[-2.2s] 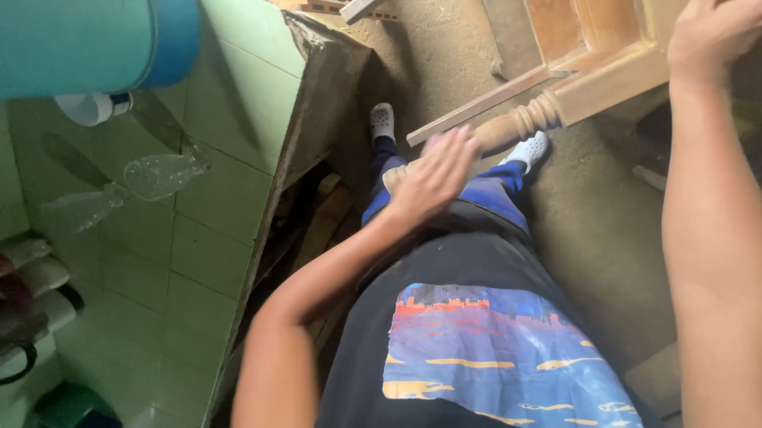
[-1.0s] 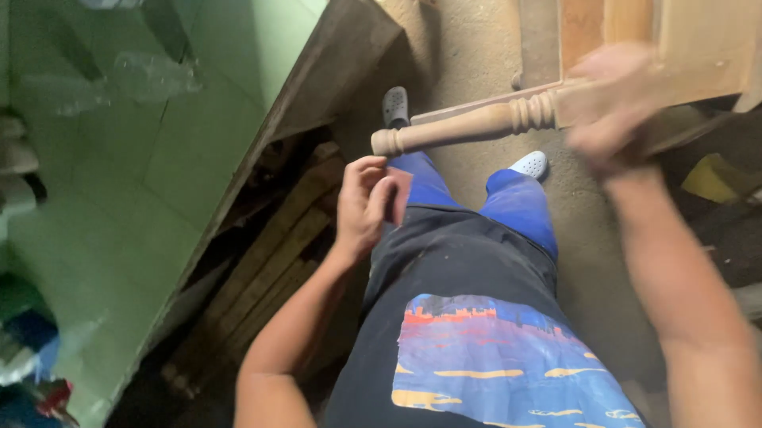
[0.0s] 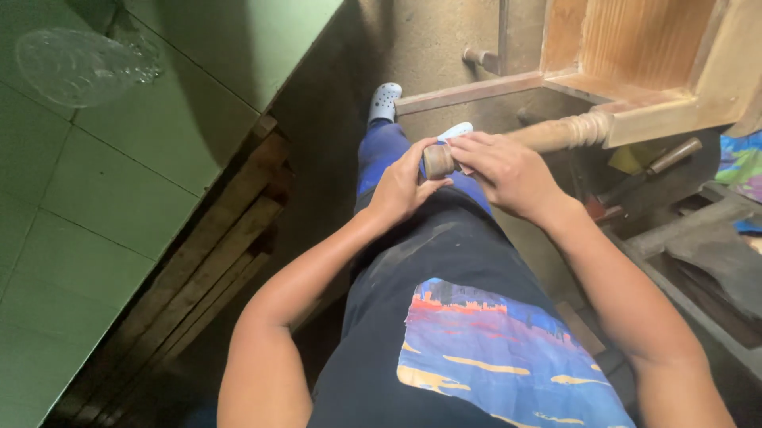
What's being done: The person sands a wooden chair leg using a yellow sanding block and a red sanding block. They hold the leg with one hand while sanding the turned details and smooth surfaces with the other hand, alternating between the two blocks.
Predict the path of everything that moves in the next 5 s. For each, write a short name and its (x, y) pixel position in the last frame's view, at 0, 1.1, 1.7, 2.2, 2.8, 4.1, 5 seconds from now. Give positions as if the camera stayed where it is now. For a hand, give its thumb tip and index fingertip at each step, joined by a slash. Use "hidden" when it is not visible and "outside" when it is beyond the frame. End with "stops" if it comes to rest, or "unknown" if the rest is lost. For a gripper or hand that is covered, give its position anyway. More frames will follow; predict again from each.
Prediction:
red sandpaper piece: (462, 155) (490, 148) (485, 155) (504, 162) (477, 165) (464, 237) (448, 184)
left hand: (450, 187)/(438, 142) (447, 189)/(437, 144) (444, 190)/(436, 145) (444, 191)/(437, 145) (446, 192)/(440, 147) (452, 236)/(448, 235) (429, 187)/(441, 145)
right hand: (494, 161)/(460, 147) (482, 147)/(484, 121) (513, 165)/(467, 145) (517, 180)/(472, 151) (496, 173)/(473, 144) (457, 244)/(470, 213) (443, 172)/(460, 185)

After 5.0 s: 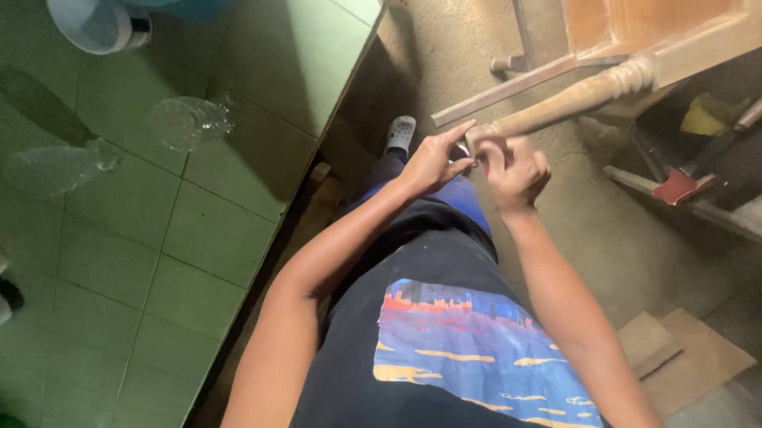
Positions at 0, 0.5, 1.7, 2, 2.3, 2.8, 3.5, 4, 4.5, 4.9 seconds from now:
red sandpaper piece: (491, 151) (497, 163) (495, 150) (484, 137) (482, 146) (461, 104) (459, 103) (497, 125) (467, 96) (461, 97)
left hand: (474, 164)/(478, 121) (471, 165)/(477, 123) (473, 164)/(472, 133) (471, 165)/(470, 133) (474, 164)/(469, 136) (468, 162)/(463, 145) (467, 158)/(465, 144) (471, 161)/(470, 125) (471, 160)/(468, 130) (473, 161)/(468, 132)
right hand: (483, 140)/(503, 150) (495, 157)/(508, 167) (484, 148)/(502, 148) (468, 125)/(488, 125) (469, 139)/(487, 143) (457, 112)/(474, 109) (459, 109)/(473, 106) (488, 123)/(499, 114) (464, 101)/(473, 88) (458, 102)/(470, 92)

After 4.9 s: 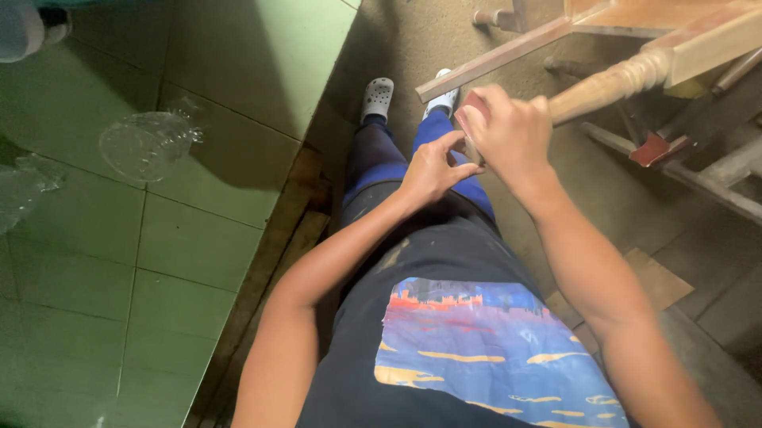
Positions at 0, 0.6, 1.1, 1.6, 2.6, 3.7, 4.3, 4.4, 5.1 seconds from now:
red sandpaper piece: (472, 111) (525, 154) (537, 129) (485, 151) (507, 156) (533, 167) (517, 149) (519, 164) (522, 149)
left hand: (481, 173)/(474, 139) (483, 183)/(473, 130) (505, 125)/(514, 119) (479, 181)/(475, 150) (465, 165)/(477, 151) (493, 177)/(489, 134) (486, 174)/(485, 133) (484, 176)/(485, 133) (495, 184)/(488, 136)
right hand: (468, 116)/(481, 105) (523, 151)/(533, 127) (547, 128)/(530, 105) (485, 156)/(477, 139) (520, 184)/(511, 163) (534, 168)/(543, 180) (518, 158)/(529, 164) (518, 162)/(525, 170) (522, 156)/(531, 163)

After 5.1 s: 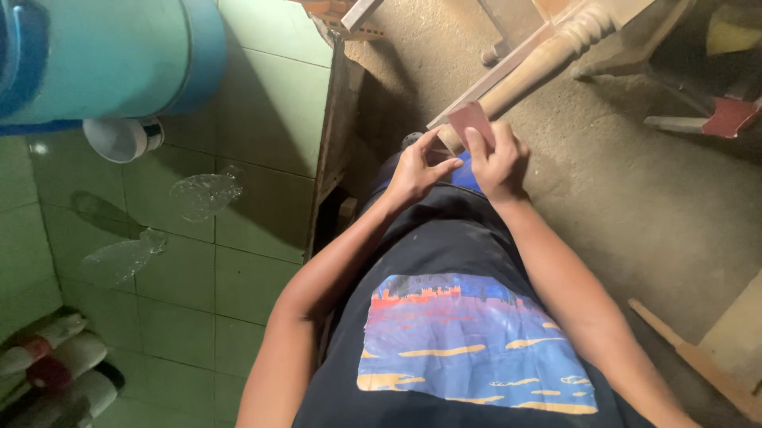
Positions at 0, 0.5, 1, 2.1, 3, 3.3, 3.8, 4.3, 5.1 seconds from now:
red sandpaper piece: (470, 122) (475, 124) (502, 142) (467, 126) (478, 161) (489, 137) (454, 129) (509, 142) (537, 72)
left hand: (467, 165)/(451, 127) (464, 162)/(449, 126) (465, 161)/(452, 126) (456, 160)/(443, 125) (448, 161)/(443, 125) (444, 156)/(446, 121) (447, 157)/(451, 125) (436, 141)/(451, 129) (442, 135)/(456, 125)
right hand: (471, 128)/(487, 134) (476, 124)/(493, 133) (499, 142)/(511, 154) (461, 124)/(484, 134) (476, 163)/(495, 166) (483, 140)/(505, 152) (474, 143)/(457, 133) (528, 155)/(511, 143) (521, 111)/(525, 86)

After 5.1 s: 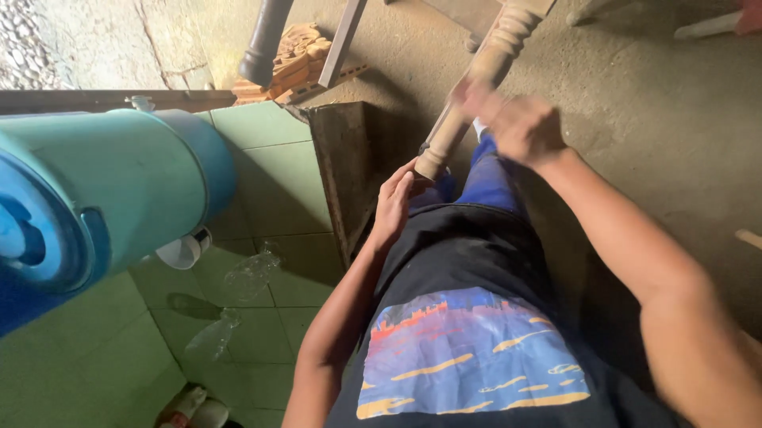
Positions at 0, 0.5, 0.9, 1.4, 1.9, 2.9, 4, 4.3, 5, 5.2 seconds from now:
red sandpaper piece: (469, 95) (467, 116) (435, 157) (423, 158) (494, 58) (544, 93) (470, 16) (462, 24) (502, 36) (457, 30)
left hand: (412, 173)/(422, 158) (419, 173)/(427, 158) (413, 171)/(424, 159) (407, 171)/(419, 161) (427, 141)/(437, 127) (540, 122)/(538, 90) (467, 83)/(466, 86) stops
right hand: (469, 132)/(462, 111) (469, 131)/(478, 106) (450, 177)/(440, 162) (446, 172)/(432, 156) (507, 82)/(505, 62) (563, 87)/(558, 89) (477, 25)/outside (479, 26)/(485, 7) (491, 50)/(501, 24) (469, 44)/(477, 22)

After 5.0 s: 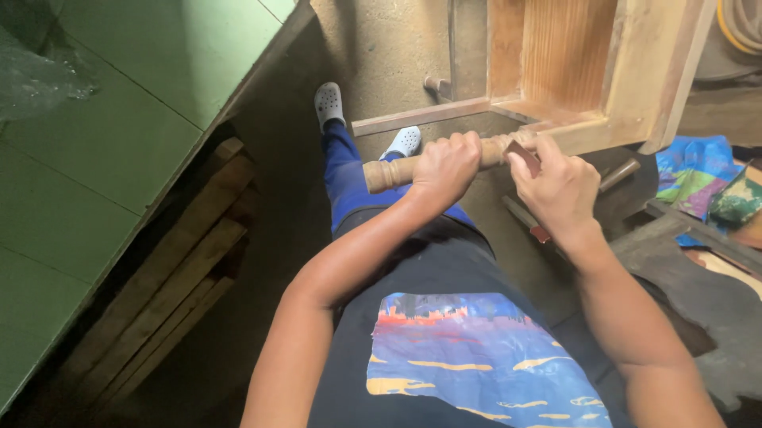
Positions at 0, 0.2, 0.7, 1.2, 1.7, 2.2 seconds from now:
red sandpaper piece: (522, 153) (497, 107) (513, 147) (523, 150) (503, 188) (524, 127)
left hand: (470, 145)/(466, 151) (468, 146)/(467, 151) (466, 148)/(467, 152) (469, 151)/(470, 152) (509, 209)/(501, 189) (484, 163)/(525, 152)
right hand: (508, 153)/(528, 145) (493, 126)/(512, 119) (513, 141)/(532, 142) (515, 153)/(534, 153) (519, 201)/(515, 193) (647, 75)/(669, 73)

